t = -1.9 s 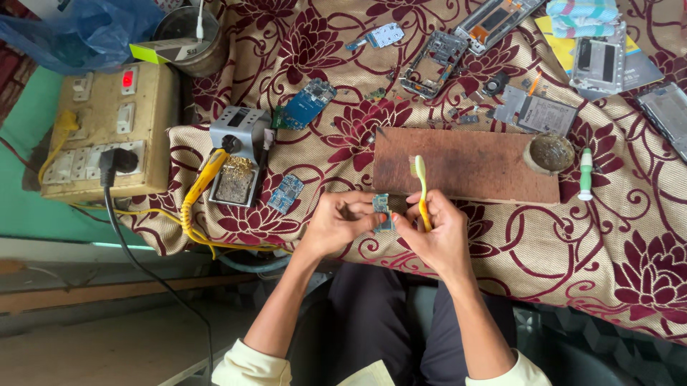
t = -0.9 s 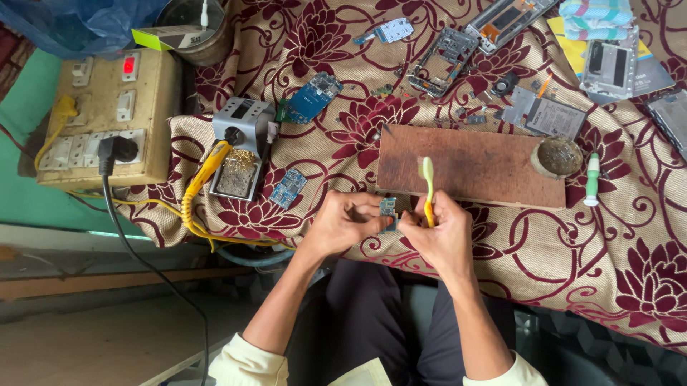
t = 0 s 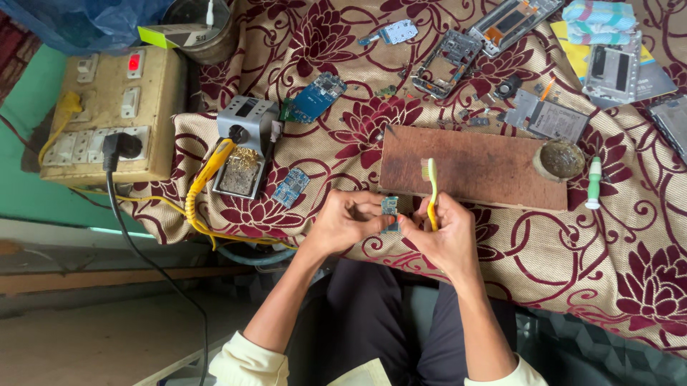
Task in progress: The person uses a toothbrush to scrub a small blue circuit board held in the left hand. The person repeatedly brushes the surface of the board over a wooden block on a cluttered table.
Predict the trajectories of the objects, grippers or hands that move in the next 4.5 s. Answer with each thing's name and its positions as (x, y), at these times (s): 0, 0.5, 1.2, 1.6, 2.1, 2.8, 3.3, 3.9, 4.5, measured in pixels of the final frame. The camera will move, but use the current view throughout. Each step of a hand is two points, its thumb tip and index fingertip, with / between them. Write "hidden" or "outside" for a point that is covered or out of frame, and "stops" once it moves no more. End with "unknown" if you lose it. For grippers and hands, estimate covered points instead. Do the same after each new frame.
yellow toothbrush: (432, 206) (431, 209) (430, 212) (433, 212) (432, 213) (435, 220) (430, 221) stops
left hand: (389, 222)/(394, 205) (388, 222)/(393, 206) (387, 224)/(392, 205) (386, 223)/(392, 204) (386, 224)/(391, 205) (383, 214)/(387, 186) (390, 217)/(395, 203) (386, 221)/(394, 206) (388, 220)/(389, 213)

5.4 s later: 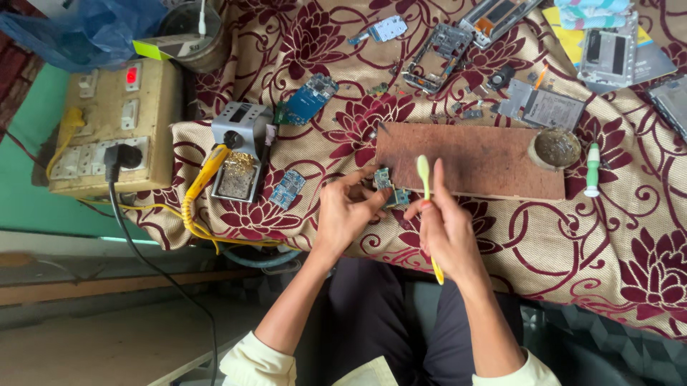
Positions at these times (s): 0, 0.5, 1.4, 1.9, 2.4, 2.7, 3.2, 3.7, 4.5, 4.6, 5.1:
yellow toothbrush: (427, 204) (413, 207) (398, 187) (421, 197) (401, 176) (403, 194) (397, 169) (396, 173) (392, 179) (385, 164) (392, 168)
small blue L-shaped circuit board: (391, 189) (382, 178) (385, 179) (386, 176) (384, 172) (389, 178) (386, 174) (381, 172) stops
left hand: (387, 193)/(379, 166) (378, 177)/(368, 165) (380, 179)/(369, 164) (374, 169)/(370, 155) (383, 180)/(373, 160) (382, 184)/(370, 161) (376, 185)/(377, 148) (384, 179)/(369, 156) stops
right hand: (428, 205)/(434, 162) (416, 217)/(405, 177) (407, 214)/(396, 176) (422, 211)/(423, 173) (408, 192)/(404, 159) (412, 225)/(408, 183) (403, 192)/(403, 158) (403, 200)/(401, 159) (405, 207)/(396, 170) (399, 192)/(390, 157) (404, 197)/(397, 161)

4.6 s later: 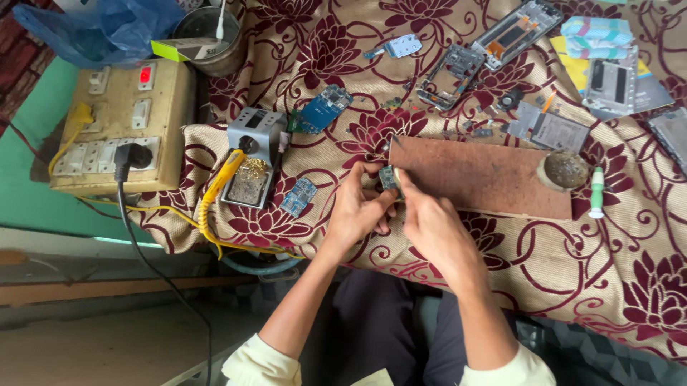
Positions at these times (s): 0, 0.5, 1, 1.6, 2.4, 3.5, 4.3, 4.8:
yellow toothbrush: (398, 176) (405, 181) (414, 180) (413, 177) (413, 181) (398, 176) (402, 175) (436, 214)
right hand: (412, 204)/(404, 170) (417, 209)/(411, 174) (423, 211)/(419, 176) (428, 214)/(424, 179) (423, 215)/(415, 179) (414, 207)/(404, 177) (414, 202)/(408, 169) (418, 204)/(435, 173)

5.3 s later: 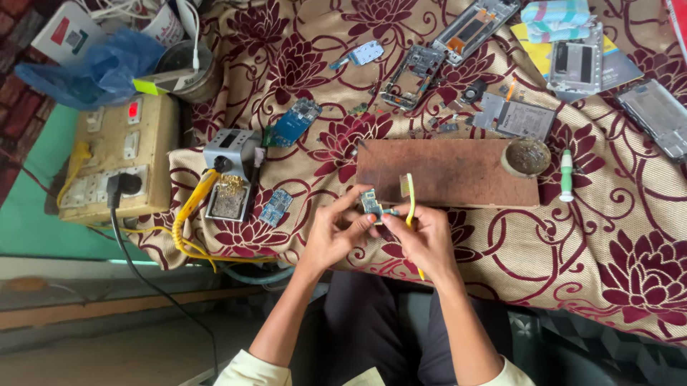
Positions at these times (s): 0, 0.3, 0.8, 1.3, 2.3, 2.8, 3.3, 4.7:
yellow toothbrush: (410, 220) (418, 212) (417, 217) (410, 215) (431, 210) (418, 215) (418, 216) (402, 212)
small blue L-shaped circuit board: (376, 207) (383, 215) (376, 186) (387, 191) (374, 185) (369, 185) (388, 191) (377, 188)
left hand: (375, 219)/(372, 186) (377, 225)/(372, 200) (369, 196)/(371, 214) (369, 191)/(365, 217) (362, 197)/(360, 191) (360, 197)/(357, 184) (366, 216)/(379, 204) (374, 203)/(357, 176)
right hand: (387, 220)/(387, 219) (406, 200)/(397, 225) (416, 200)/(406, 173) (406, 213)/(402, 186) (430, 205)/(431, 191) (418, 210)/(418, 201) (417, 210)/(417, 199) (405, 226)/(401, 198)

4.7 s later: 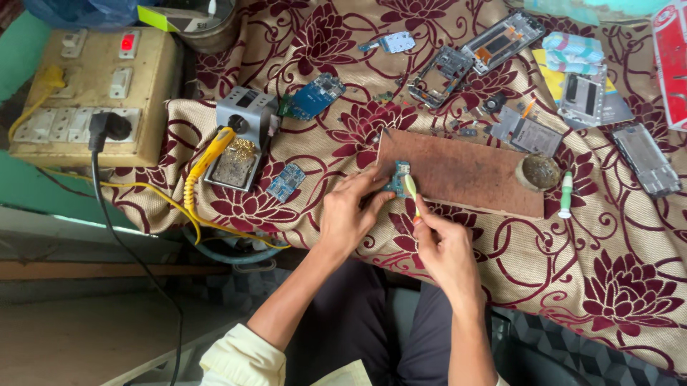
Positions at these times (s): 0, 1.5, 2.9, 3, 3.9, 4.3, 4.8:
yellow toothbrush: (416, 208) (405, 185) (410, 190) (408, 184) (423, 194) (411, 187) (405, 185)
left hand: (394, 195)/(380, 165) (396, 199)/(392, 184) stops
right hand: (418, 223)/(417, 194) (415, 217)/(409, 189) (413, 221)/(411, 194) (412, 217)/(412, 190) (421, 215)/(421, 190) (414, 224)/(418, 191) (408, 212)/(407, 184)

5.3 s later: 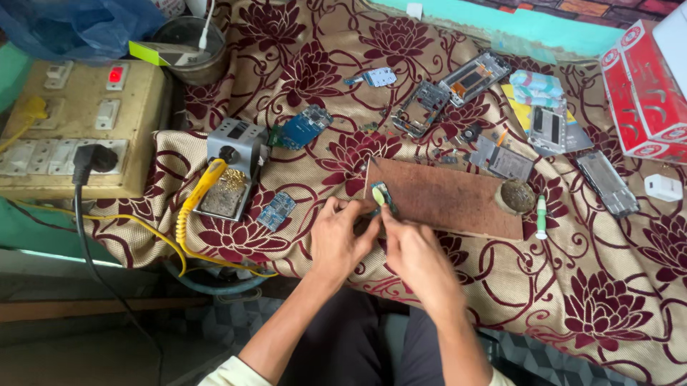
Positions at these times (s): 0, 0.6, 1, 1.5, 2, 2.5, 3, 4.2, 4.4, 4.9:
yellow toothbrush: (382, 205) (391, 204) (401, 211) (402, 207) (406, 227) (402, 219) (382, 202) (391, 213) (398, 229) (398, 227)
right hand: (394, 229)/(387, 207) (402, 235)/(394, 217) (408, 242)/(398, 223) (404, 228)/(401, 204) (407, 262)/(407, 232) (406, 248)/(402, 218) (393, 231)/(387, 207) (400, 239)/(391, 213) (411, 261)/(401, 240) (407, 255)/(398, 229)

